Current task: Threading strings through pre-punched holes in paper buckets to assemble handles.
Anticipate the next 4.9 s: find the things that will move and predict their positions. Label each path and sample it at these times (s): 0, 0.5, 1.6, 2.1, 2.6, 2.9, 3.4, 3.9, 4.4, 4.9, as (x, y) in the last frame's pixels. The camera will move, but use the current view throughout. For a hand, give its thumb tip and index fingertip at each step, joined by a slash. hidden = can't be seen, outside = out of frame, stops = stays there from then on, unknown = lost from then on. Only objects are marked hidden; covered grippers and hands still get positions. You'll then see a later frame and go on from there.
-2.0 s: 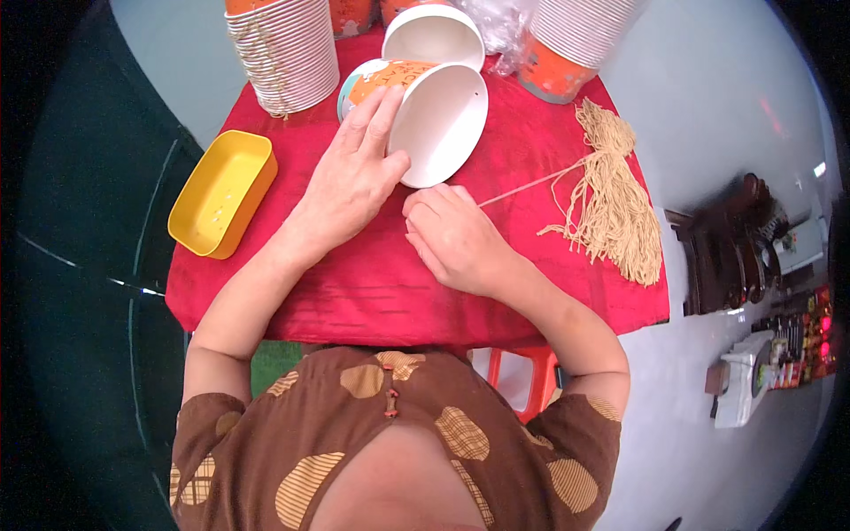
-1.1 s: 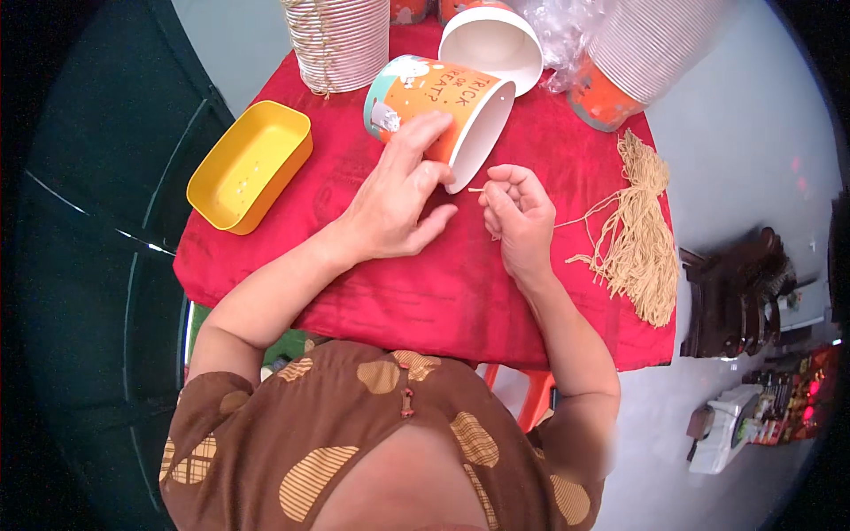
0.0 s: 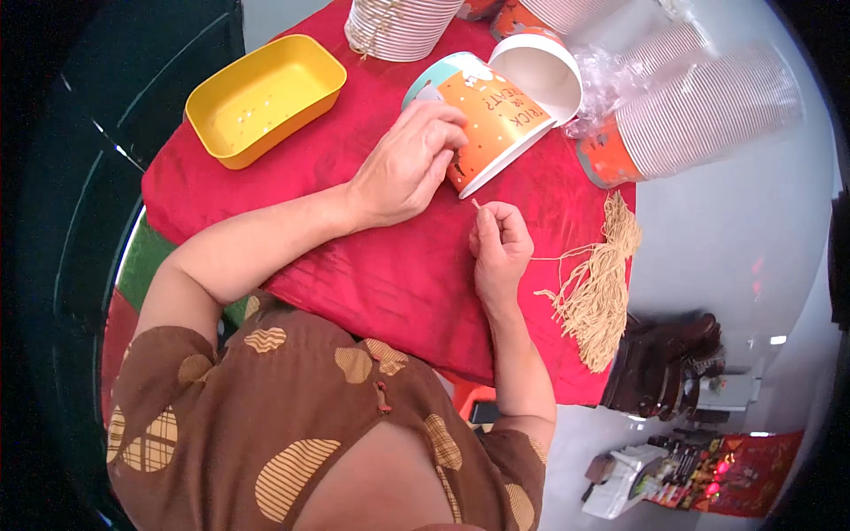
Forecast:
orange Halloween paper bucket: (481, 119) (486, 115) (478, 144) (471, 152) (472, 150) (471, 149) (471, 152) (472, 151) (457, 113) (444, 132)
single beige string: (534, 259) (520, 259) (557, 262) (559, 266) (561, 264) (561, 262) (560, 263) (572, 264) (536, 257) (525, 252)
left hand: (446, 155)/(458, 142) (439, 148)/(461, 119) (472, 205)/(476, 198) (491, 161)/(493, 161) (484, 180)/(493, 178) (490, 195)/(507, 187) (493, 201)/(493, 201) (502, 193)/(491, 197) (470, 169)/(461, 167) (455, 193)/(445, 199)
right hand: (480, 213)/(477, 212) (458, 213)/(457, 210) (508, 237)/(513, 242) (511, 230)/(513, 233) (512, 224)/(513, 227) (509, 221)/(512, 223) (511, 212)/(509, 217) (531, 190)/(506, 221) (485, 176)/(489, 207) (462, 203)/(452, 220)

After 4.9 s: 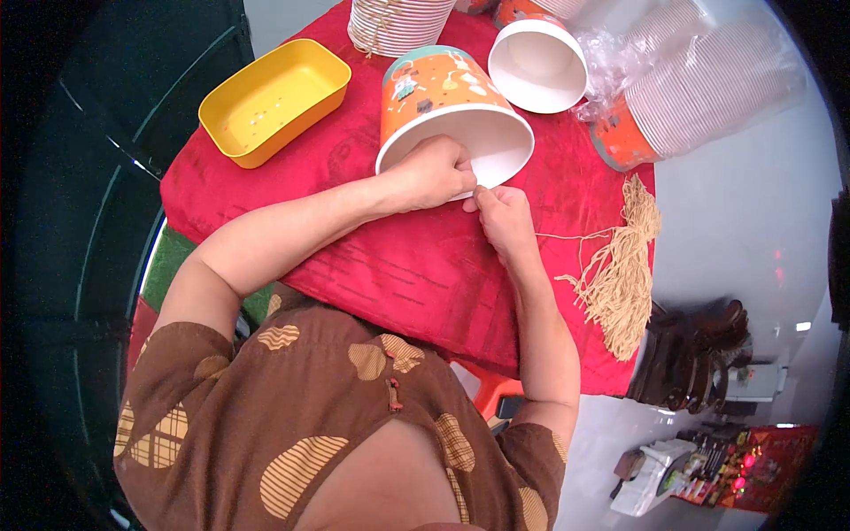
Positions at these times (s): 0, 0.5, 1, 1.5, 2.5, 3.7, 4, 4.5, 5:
single beige string: (542, 235) (544, 234) (542, 234) (549, 235) (543, 235) (483, 247) (477, 214) (482, 240) (484, 241)
left hand: (467, 179)/(457, 186) (465, 188)/(463, 194) (463, 200)/(463, 195) (464, 193)/(456, 192) (465, 199)/(459, 196) (475, 161)/(463, 188) (468, 154)/(470, 179) (457, 176)/(463, 171) (452, 186)/(448, 187)
right hand: (475, 190)/(466, 208) (477, 202)/(474, 216) (473, 202)/(475, 199) (492, 198)/(494, 176) (478, 204)/(478, 188) (481, 190)/(482, 193) (497, 178)/(486, 189) (490, 184)/(482, 203) (498, 183)/(490, 202)

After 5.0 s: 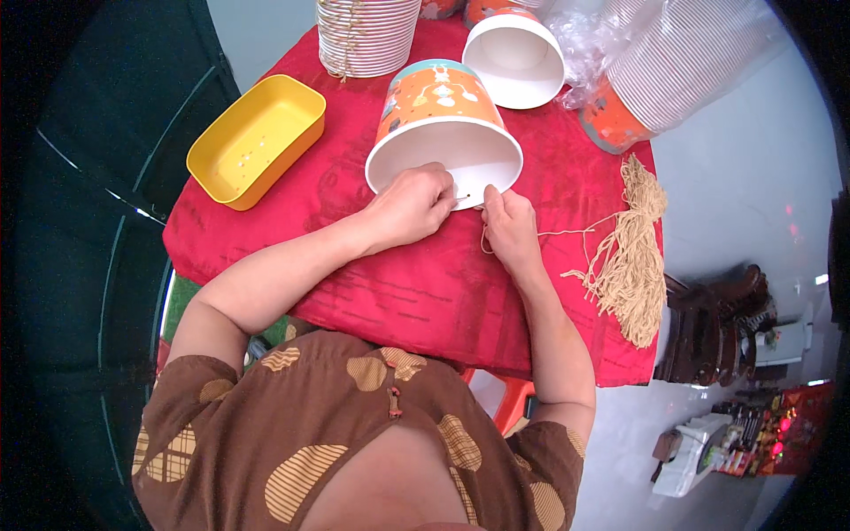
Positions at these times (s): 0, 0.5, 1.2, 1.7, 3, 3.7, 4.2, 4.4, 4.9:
orange Halloween paper bucket: (442, 129) (434, 131) (429, 142) stops
single beige string: (485, 248) (478, 250) (541, 235) (548, 233) (537, 231) stops
left hand: (444, 199)/(440, 200) (458, 203)/(451, 212) (453, 220)/(450, 214) (447, 214)/(445, 212) (444, 211)/(447, 208) (447, 206)/(454, 176) (448, 204)/(451, 198) (448, 205)/(450, 207) (448, 209)/(450, 214)
right hand: (490, 188)/(486, 208) (473, 197)/(472, 218) (463, 221)/(466, 221) (472, 223)/(472, 216) (471, 210)/(466, 194) (461, 212)/(460, 196) (467, 206)/(471, 205) (470, 207)/(470, 203) (466, 213)/(456, 195)

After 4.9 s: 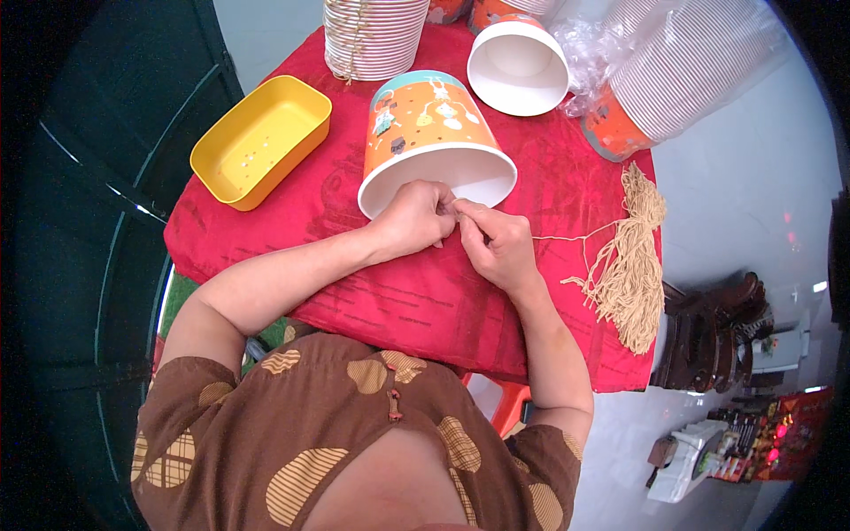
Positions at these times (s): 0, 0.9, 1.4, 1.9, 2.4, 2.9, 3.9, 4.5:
single beige string: (538, 238) (535, 237) (535, 238) (426, 257) (421, 290) stops
left hand: (450, 214)/(452, 220) (456, 205)/(449, 215) (455, 206)/(451, 212) (448, 218)/(449, 217) (445, 217)/(449, 220) (451, 216)/(450, 216) (456, 208)/(456, 205) (443, 211)/(446, 202)
right hand: (469, 219)/(459, 201) (465, 217)/(468, 215) (465, 214)/(472, 215) (427, 291)/(413, 280) (469, 210)/(476, 207) (471, 205)/(470, 199) (466, 214)/(468, 209) (467, 208)/(464, 197)

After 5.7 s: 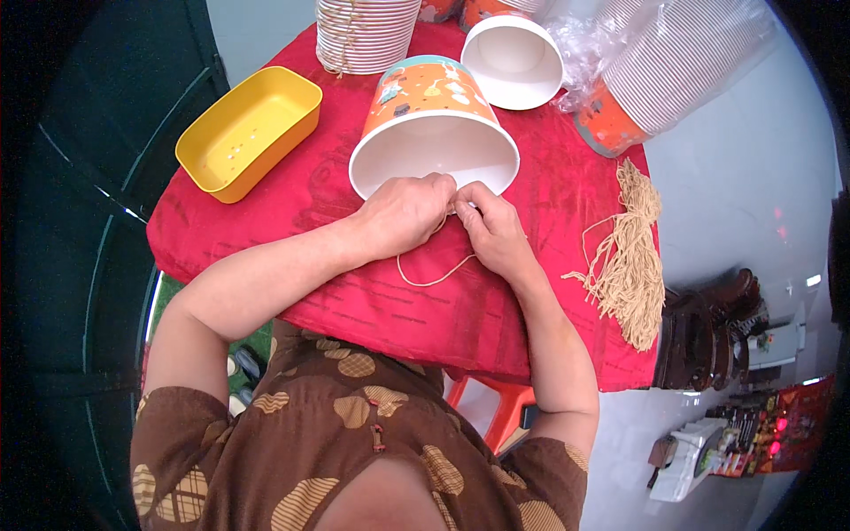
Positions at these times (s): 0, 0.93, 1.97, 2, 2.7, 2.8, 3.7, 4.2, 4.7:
orange Halloween paper bucket: (433, 126) (420, 123) (420, 124) (420, 125) (423, 125) (424, 126) (415, 124) stops
left hand: (444, 207)/(437, 196) (424, 186)/(423, 187) (444, 198)/(440, 204) (442, 199)/(439, 205) (442, 213)/(442, 208) (441, 213)/(442, 208) (442, 197)/(440, 197) (441, 199)/(438, 203) (449, 189)/(444, 198)
right hand: (463, 203)/(458, 199) (459, 220)/(464, 220) (455, 218)/(458, 218) (454, 218)/(458, 217) (455, 211)/(456, 216) (458, 209)/(459, 214) (467, 206)/(464, 202) (457, 211)/(460, 203) (450, 210)/(458, 208)

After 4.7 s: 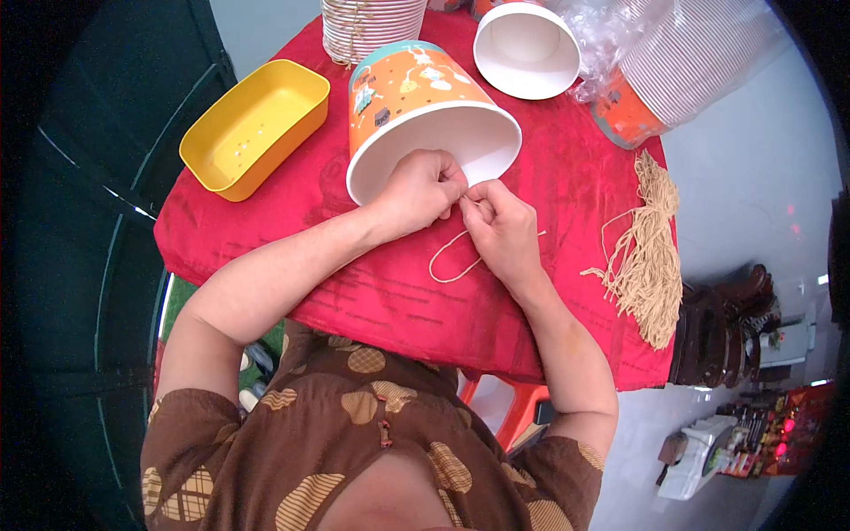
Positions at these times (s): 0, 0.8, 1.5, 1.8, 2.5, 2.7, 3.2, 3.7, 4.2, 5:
left hand: (465, 183)/(460, 192) (451, 195)/(447, 190) (450, 198)/(445, 198) (449, 196)/(444, 196) (449, 196)/(441, 194) (448, 194)/(443, 193) (448, 206)/(444, 200) (437, 198)/(436, 202) stops

